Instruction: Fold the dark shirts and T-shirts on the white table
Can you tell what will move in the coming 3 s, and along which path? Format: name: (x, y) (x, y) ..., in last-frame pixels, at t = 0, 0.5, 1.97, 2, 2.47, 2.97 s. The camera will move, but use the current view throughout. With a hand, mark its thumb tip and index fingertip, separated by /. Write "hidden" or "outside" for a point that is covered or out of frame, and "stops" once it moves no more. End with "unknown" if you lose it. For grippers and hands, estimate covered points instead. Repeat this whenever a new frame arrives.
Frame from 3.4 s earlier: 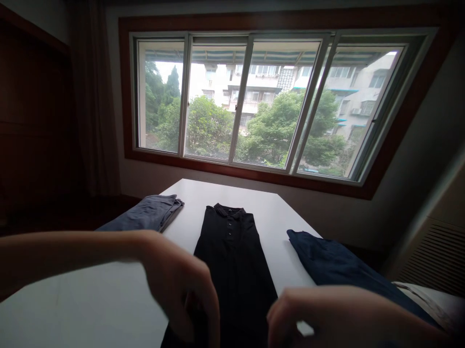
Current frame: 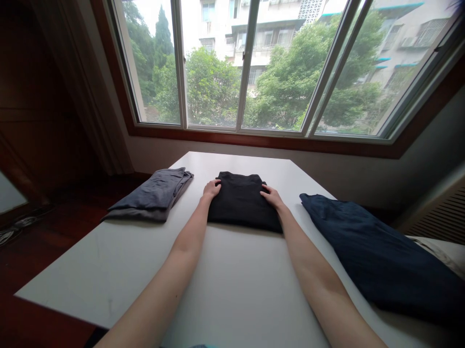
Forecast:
left hand: (220, 186)/(221, 182) (219, 186)/(220, 180) (219, 186)/(222, 183) (219, 186)/(221, 183) (220, 187)/(223, 181) (226, 175)/(229, 170)
right hand: (261, 193)/(260, 185) (262, 194)/(259, 187) (262, 193)/(260, 187) (262, 193)/(260, 187) (262, 194)/(258, 188) (266, 181)/(265, 175)

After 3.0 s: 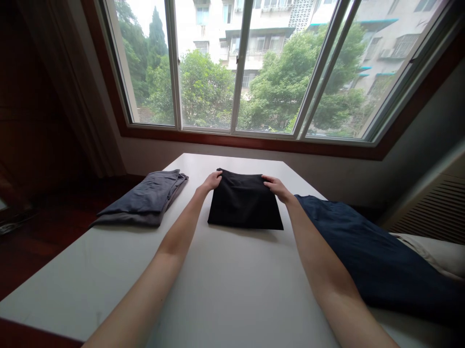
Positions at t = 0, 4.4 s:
black polo shirt: (245, 201) (366, 252)
left hand: (222, 178)/(224, 172) (303, 209)/(301, 199)
right hand: (261, 183)/(259, 177) (359, 203)/(368, 202)

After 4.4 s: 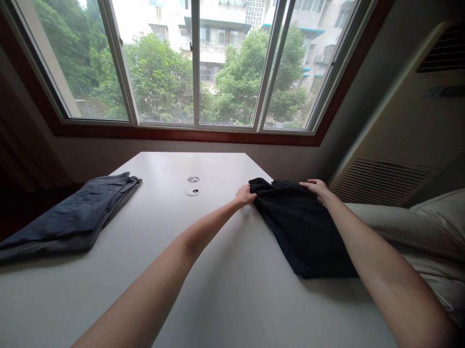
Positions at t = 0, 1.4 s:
black polo shirt: (305, 224) (319, 230)
left hand: (257, 196)/(256, 187) (294, 230)/(294, 220)
right hand: (299, 183)/(306, 181) (297, 200)/(297, 194)

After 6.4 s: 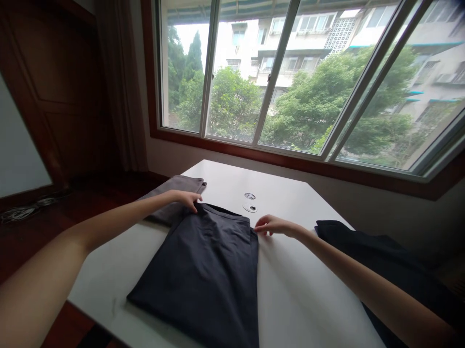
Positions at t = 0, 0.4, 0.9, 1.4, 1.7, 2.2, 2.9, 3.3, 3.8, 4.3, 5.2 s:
slate-grey polo shirt with striped trim: (203, 271) (206, 276) (257, 193) (258, 202) (261, 204) (263, 208) (259, 241) (260, 244) (256, 237) (253, 232) (260, 233)
left hand: (195, 212)/(203, 203) (194, 215)/(202, 211) (244, 172)/(245, 171) (272, 247)/(279, 245) (260, 268)/(263, 269) (255, 274)/(258, 268) (210, 271)/(211, 263) (253, 232)/(249, 225) (255, 207)/(252, 204) (222, 190)/(220, 187) (218, 245)/(242, 247)
right hand: (254, 231)/(257, 233) (269, 241)/(269, 240) unknown

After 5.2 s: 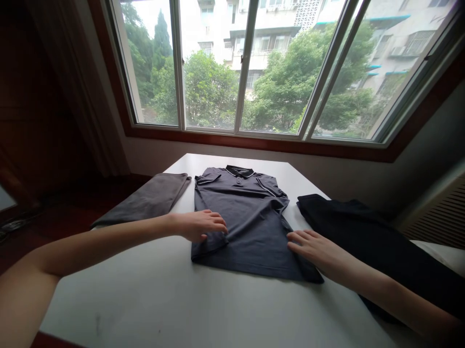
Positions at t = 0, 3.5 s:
left hand: (206, 237)/(229, 235) (252, 230)/(256, 220)

